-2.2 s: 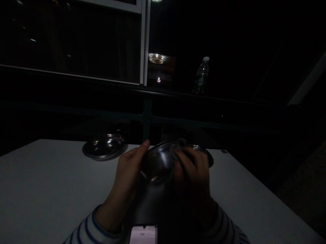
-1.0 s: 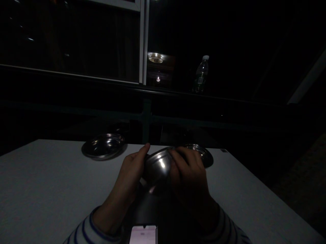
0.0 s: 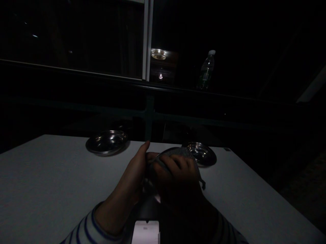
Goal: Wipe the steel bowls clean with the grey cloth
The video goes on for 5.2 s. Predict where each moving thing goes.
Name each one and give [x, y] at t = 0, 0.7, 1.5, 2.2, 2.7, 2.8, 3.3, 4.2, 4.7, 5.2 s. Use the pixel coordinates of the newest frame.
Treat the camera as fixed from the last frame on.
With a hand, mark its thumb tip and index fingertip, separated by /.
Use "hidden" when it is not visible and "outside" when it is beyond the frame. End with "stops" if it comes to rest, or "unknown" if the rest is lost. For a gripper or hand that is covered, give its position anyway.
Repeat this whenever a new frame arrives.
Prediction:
steel bowl: [163, 172] [163, 170] [165, 165] [164, 166] [169, 163] [171, 164] [169, 153] [170, 158] [170, 155] [171, 162]
grey cloth: [176, 155] [178, 152] [176, 153] [179, 154] [195, 152] [189, 152] [180, 150] [181, 148] [186, 152] [183, 151]
left hand: [152, 142]/[164, 155] [162, 145]/[163, 159] [150, 139]/[158, 156] [156, 139]/[154, 159] [159, 144]/[162, 149] [162, 148]/[167, 151] [156, 140]/[160, 146] [161, 145]/[163, 157] [161, 145]/[162, 157] [162, 145]/[162, 160]
right hand: [155, 174]/[154, 164] [167, 165]/[163, 154] [159, 177]/[152, 164] [167, 167]/[161, 154] [197, 147]/[190, 139] [195, 148]/[188, 141] [168, 168]/[161, 156] [178, 164]/[170, 153] [168, 170]/[161, 160] [166, 168]/[162, 157]

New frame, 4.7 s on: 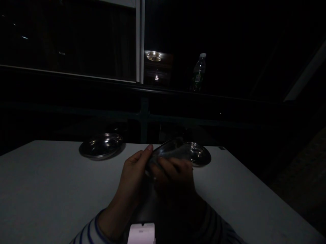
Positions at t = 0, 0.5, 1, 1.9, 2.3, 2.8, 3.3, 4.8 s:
steel bowl: [163, 157] [164, 163] [161, 168] [160, 169] [160, 165] [161, 160] [162, 157] [164, 162]
grey cloth: [178, 153] [176, 152] [173, 153] [175, 152] [175, 152] [171, 155] [175, 152] [178, 150]
left hand: [154, 147]/[155, 159] [155, 147]/[156, 162] [154, 147]/[153, 163] [152, 145]/[151, 162] [152, 146]/[152, 160] [151, 145]/[156, 155] [153, 148]/[160, 148] [156, 148]/[158, 157]
right hand: [162, 171]/[155, 162] [160, 169]/[156, 159] [162, 167]/[157, 158] [170, 163]/[162, 157] [163, 168]/[156, 160] [146, 187]/[142, 176] [181, 154]/[175, 142] [177, 158]/[170, 150]

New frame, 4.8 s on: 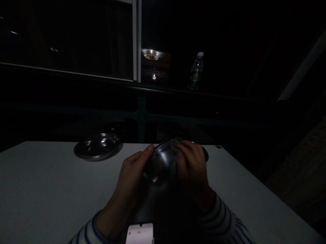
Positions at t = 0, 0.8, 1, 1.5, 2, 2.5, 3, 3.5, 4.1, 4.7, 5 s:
steel bowl: [162, 161] [161, 155] [161, 162] [162, 162] [163, 164] [161, 168] [162, 168] [162, 167] [159, 169] stops
grey cloth: [176, 149] [174, 153] [172, 147] [173, 148] [171, 151] [169, 150] [173, 149] [176, 148] [172, 149] stops
left hand: [154, 147]/[156, 157] [152, 145]/[156, 159] [153, 147]/[158, 160] [157, 150]/[162, 157] [157, 147]/[159, 158] [153, 147]/[156, 161] [153, 146]/[154, 163] [151, 146]/[152, 164] [149, 145]/[149, 165] stops
right hand: [175, 157]/[168, 149] [157, 172]/[153, 162] [169, 160]/[163, 152] [171, 158]/[165, 146] [165, 163]/[159, 153] [170, 159]/[162, 151] [174, 158]/[165, 150] [175, 157]/[167, 149] [169, 161]/[161, 154] [166, 165]/[157, 160] [167, 165]/[159, 160]

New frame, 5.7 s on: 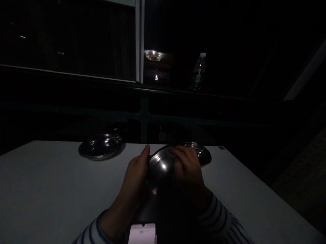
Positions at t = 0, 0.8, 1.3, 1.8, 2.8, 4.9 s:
steel bowl: [163, 168] [161, 165] [165, 160] [160, 156] [162, 164] hidden
grey cloth: [176, 150] [177, 148] [184, 155] [165, 155] [177, 154] [170, 160]
left hand: [151, 146]/[153, 164] [151, 146]/[157, 153] [157, 150]/[162, 150] [149, 145]/[154, 150] [155, 148]/[155, 163] unknown
right hand: [174, 160]/[166, 155] [172, 163]/[163, 150] [191, 147]/[187, 134] [162, 170]/[155, 159] [177, 158]/[170, 152] [147, 188]/[145, 180]

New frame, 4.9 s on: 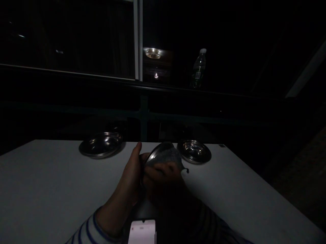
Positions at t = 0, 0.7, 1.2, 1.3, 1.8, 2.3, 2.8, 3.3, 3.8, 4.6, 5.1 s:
steel bowl: hidden [159, 160] [158, 161] [156, 167] [156, 167] [156, 166] [157, 159] [157, 155] [156, 154] [157, 158] [156, 159]
grey cloth: [169, 158] [168, 155] [166, 155] [170, 150] [168, 151] [166, 151] [176, 156] [174, 155] [171, 156] [165, 155] [167, 158]
right hand: [145, 185]/[144, 178] [151, 181]/[146, 173] [154, 177]/[149, 165] [164, 163]/[159, 156] [165, 162]/[159, 154] [160, 166]/[156, 153] [180, 149]/[175, 143] [180, 151]/[173, 143] [176, 154]/[168, 145] [163, 162]/[155, 154] [168, 160]/[161, 152]

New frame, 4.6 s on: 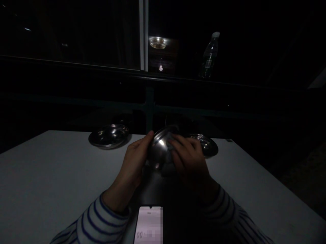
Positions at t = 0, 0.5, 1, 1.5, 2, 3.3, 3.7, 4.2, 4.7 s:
steel bowl: [164, 148] [164, 150] [167, 152] [166, 154] [168, 159] [156, 184] [149, 185] [148, 179] [152, 175]
grey cloth: [173, 146] [175, 149] [172, 148] [178, 146] [178, 141] [180, 159] [177, 161] [172, 152] [195, 167]
left hand: [155, 133]/[158, 140] [156, 133]/[157, 145] [156, 133]/[155, 152] [155, 132]/[154, 153] [154, 132]/[152, 149] [143, 154]/[145, 171] [136, 156]/[139, 171] [131, 156]/[139, 162] [126, 155]/[134, 159]
right hand: [171, 153]/[163, 145] [176, 151]/[168, 144] [162, 162]/[157, 154] [179, 147]/[172, 138] [167, 159]/[159, 148] [161, 187]/[150, 178] [164, 192]/[151, 178] [165, 182]/[150, 169] [205, 168]/[189, 157]

